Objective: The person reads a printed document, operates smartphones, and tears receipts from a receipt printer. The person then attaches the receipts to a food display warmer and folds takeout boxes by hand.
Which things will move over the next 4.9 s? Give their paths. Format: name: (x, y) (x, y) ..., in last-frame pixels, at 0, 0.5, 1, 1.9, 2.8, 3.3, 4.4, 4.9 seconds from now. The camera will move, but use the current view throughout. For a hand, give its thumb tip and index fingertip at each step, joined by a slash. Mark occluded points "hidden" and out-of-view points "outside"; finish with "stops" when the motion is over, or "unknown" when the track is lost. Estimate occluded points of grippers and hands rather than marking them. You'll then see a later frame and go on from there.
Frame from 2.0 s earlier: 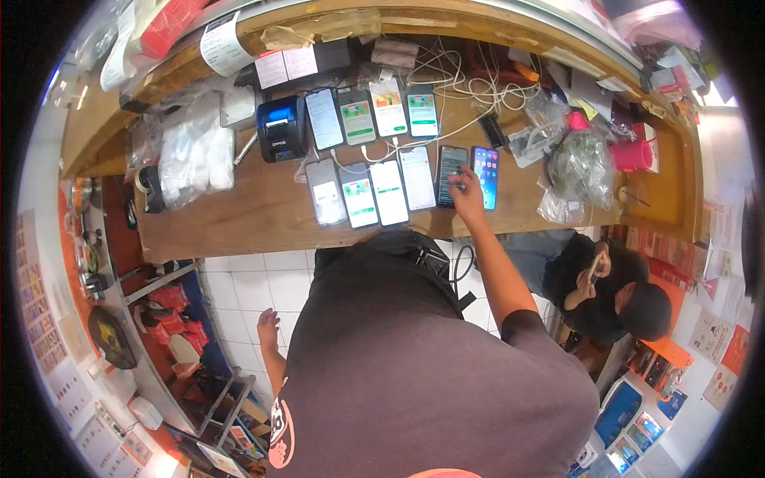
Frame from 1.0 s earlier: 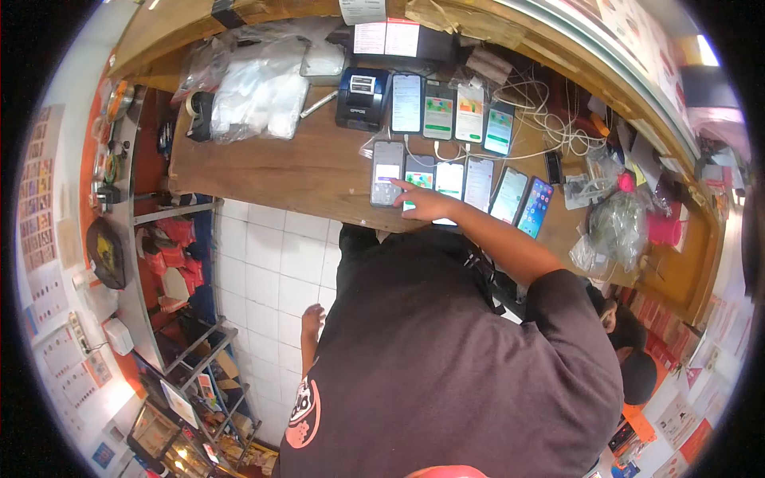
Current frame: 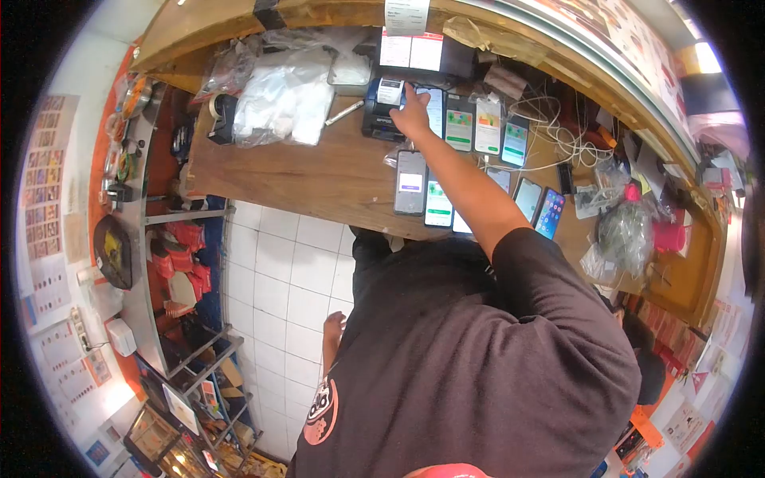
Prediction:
white printed receipt: (390, 92) (384, 98) (386, 86) (380, 75) (375, 69) (380, 65) (360, 77) (286, 173)
left hand: (342, 318)/(342, 311) (324, 303)/(327, 299) (235, 202)/(236, 197) (280, 170)/(283, 170) (372, 73)/(370, 68) (356, 62)/(357, 49) (320, 150)/(324, 145) (288, 127)/(295, 122)
right hand: (393, 112)/(409, 84) (393, 107)/(396, 96) (396, 90)/(408, 73) (394, 75)/(402, 58) (415, 124)/(423, 109) (392, 69)/(403, 67) (362, 94)/(369, 98) (296, 169)/(302, 169)

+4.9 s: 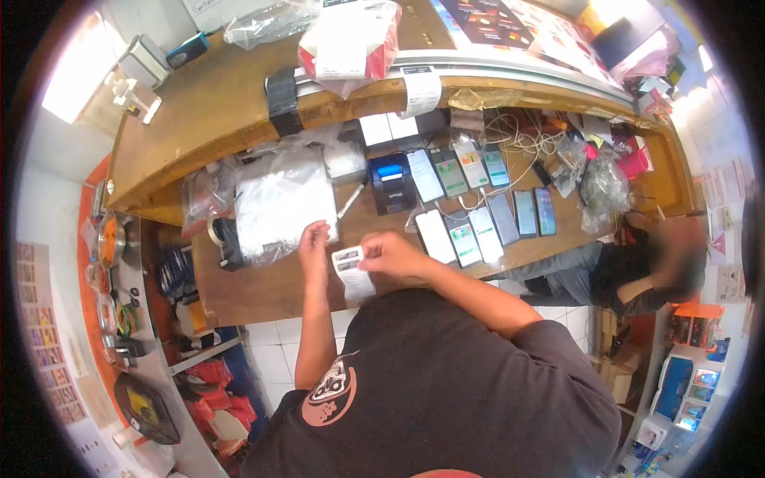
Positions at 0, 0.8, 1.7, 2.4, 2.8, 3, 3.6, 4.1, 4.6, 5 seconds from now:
white printed receipt: (353, 272) (455, 131) (461, 155) (457, 91) (462, 93) (460, 87) (466, 90) (466, 96) stops
white printed receipt: hidden hidden hidden hidden hidden hidden hidden (401, 162) (391, 167) (398, 188)
left hand: (322, 230)/(325, 224) (465, 72)/(467, 54) (492, 86)/(479, 73) (498, 91)/(482, 73) (499, 87)/(484, 67) (501, 87)/(488, 68) (503, 111)/(495, 80) (383, 282)/(354, 277) stops
right hand: (361, 266)/(365, 263) (462, 189)/(462, 183) (478, 204)/(477, 193) (537, 213)/(529, 199) (536, 215)/(527, 207) (536, 205)/(527, 196) (524, 208)/(515, 199) (414, 175)/(416, 153) (403, 180)/(403, 168) (407, 194)/(411, 188)

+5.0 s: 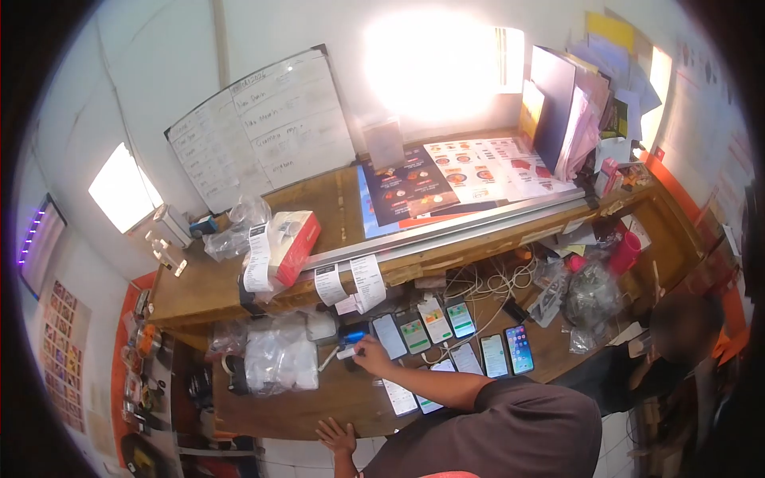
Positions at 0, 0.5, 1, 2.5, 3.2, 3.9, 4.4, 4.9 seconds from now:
white printed receipt: (347, 353) (342, 343) (356, 364) (324, 466) hidden hidden hidden hidden
right hand: (355, 357)/(358, 352) (352, 347)/(352, 344) (365, 385)/(362, 373) (346, 477)/(337, 470) unknown

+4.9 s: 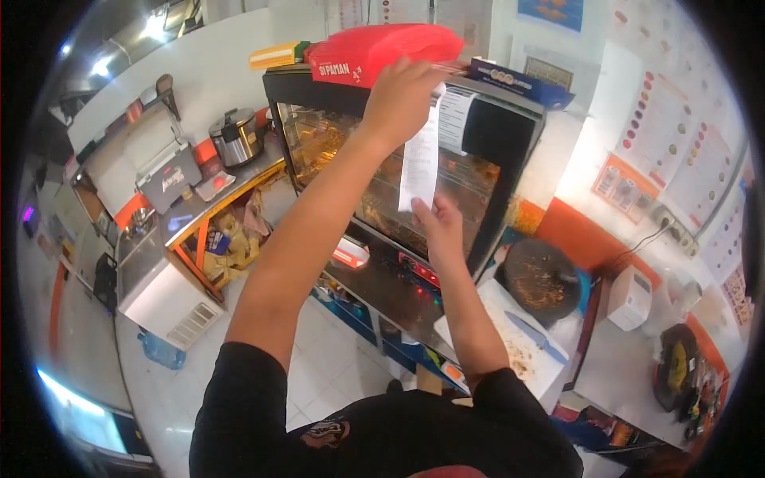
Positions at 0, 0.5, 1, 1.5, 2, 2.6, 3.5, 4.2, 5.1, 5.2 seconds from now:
white printed receipt: (421, 153) (411, 157) (405, 159) (417, 146) (420, 96) stops
red and white takeout box: hidden hidden hidden hidden hidden hidden outside (537, 325) (423, 272) (417, 275)
red and white takeout box: hidden hidden hidden hidden hidden hidden hidden (530, 393) (523, 370) (523, 370)
left hand: (429, 89)/(444, 74) (423, 94)/(426, 93) (419, 93)/(428, 88) (420, 97)/(430, 83) (455, 21)/(444, 21) (448, 32)/(446, 40) outside (508, 321)/(502, 319) (398, 286)/(397, 296) (394, 286)/(395, 292)
right hand: (416, 201)/(413, 195) (393, 176)/(393, 171) (393, 167)/(393, 164) (406, 174)/(410, 167) (408, 232)/(409, 222) (444, 271)/(442, 264) (464, 279)/(462, 273) (517, 365)/(518, 354) (422, 273)/(433, 258) (415, 275)/(427, 261)

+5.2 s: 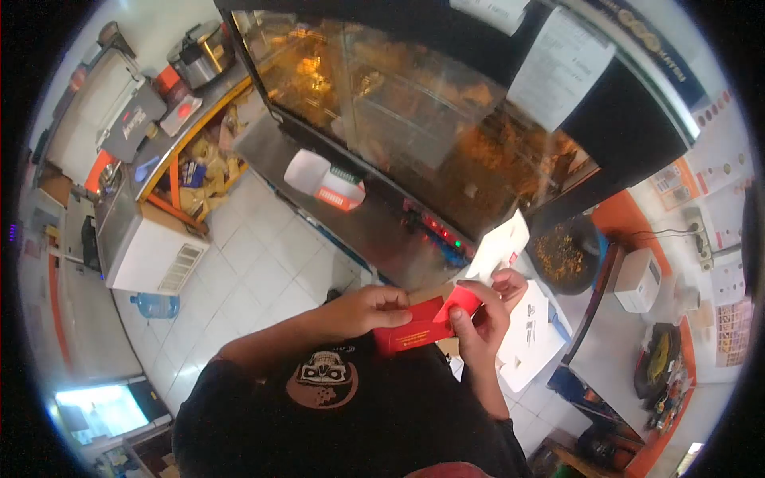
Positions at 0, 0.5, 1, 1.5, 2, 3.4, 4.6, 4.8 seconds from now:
red and white takeout box: (445, 306) (391, 291) (338, 207) (312, 251) (307, 227) (382, 218) stops
red and white takeout box: (530, 335) (530, 335) (530, 335) (530, 335) (530, 335) (513, 332) (463, 326) (504, 310)
left hand: (411, 318)/(410, 318) (371, 324)/(383, 299) (269, 256)/(270, 239) (277, 241)/(286, 239) (267, 206)/(277, 194) (391, 245)/(389, 227) (463, 339)/(467, 339) (470, 330)/(482, 328)
right hand: (443, 313)/(462, 290) (381, 317)/(372, 298) (353, 242)/(373, 204) (302, 260)/(287, 229) (278, 238)/(283, 227) (483, 354)/(481, 357) (474, 342)/(479, 330) (519, 361)/(535, 350)

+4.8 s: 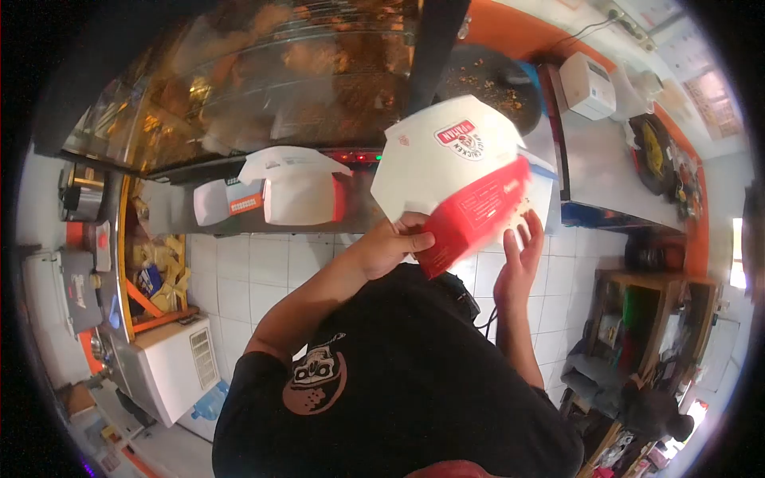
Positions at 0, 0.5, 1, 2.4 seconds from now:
red and white takeout box: (460, 191) (518, 227) (484, 213) (385, 196)
left hand: (429, 238)/(442, 227) (488, 233)/(506, 197) (477, 184)/(486, 178) (347, 211)/(338, 203)
right hand: (508, 235)/(519, 212) (519, 270)/(542, 236) (461, 273)/(496, 247) (487, 202)/(480, 201)

